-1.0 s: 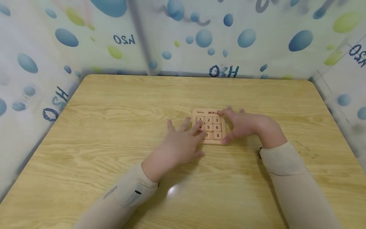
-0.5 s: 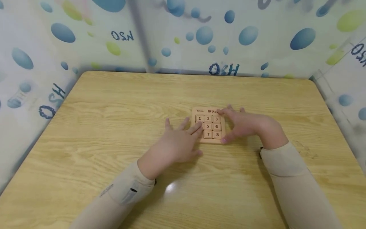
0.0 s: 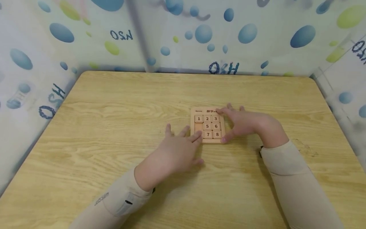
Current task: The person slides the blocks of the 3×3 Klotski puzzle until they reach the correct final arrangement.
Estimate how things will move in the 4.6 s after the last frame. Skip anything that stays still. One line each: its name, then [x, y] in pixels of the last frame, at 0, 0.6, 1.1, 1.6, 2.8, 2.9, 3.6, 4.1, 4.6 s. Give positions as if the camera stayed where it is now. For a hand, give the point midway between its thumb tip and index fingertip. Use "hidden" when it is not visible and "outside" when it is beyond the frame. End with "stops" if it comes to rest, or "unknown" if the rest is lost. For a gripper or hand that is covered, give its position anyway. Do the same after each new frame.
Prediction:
wooden number 7 tile: [208, 134] [208, 134] [208, 134] [208, 134] [199, 135] hidden hidden hidden [201, 140]
wooden number 8 tile: [217, 134] [217, 134] [217, 134] [217, 134] [217, 134] [217, 134] [213, 138] [209, 141] [209, 141]

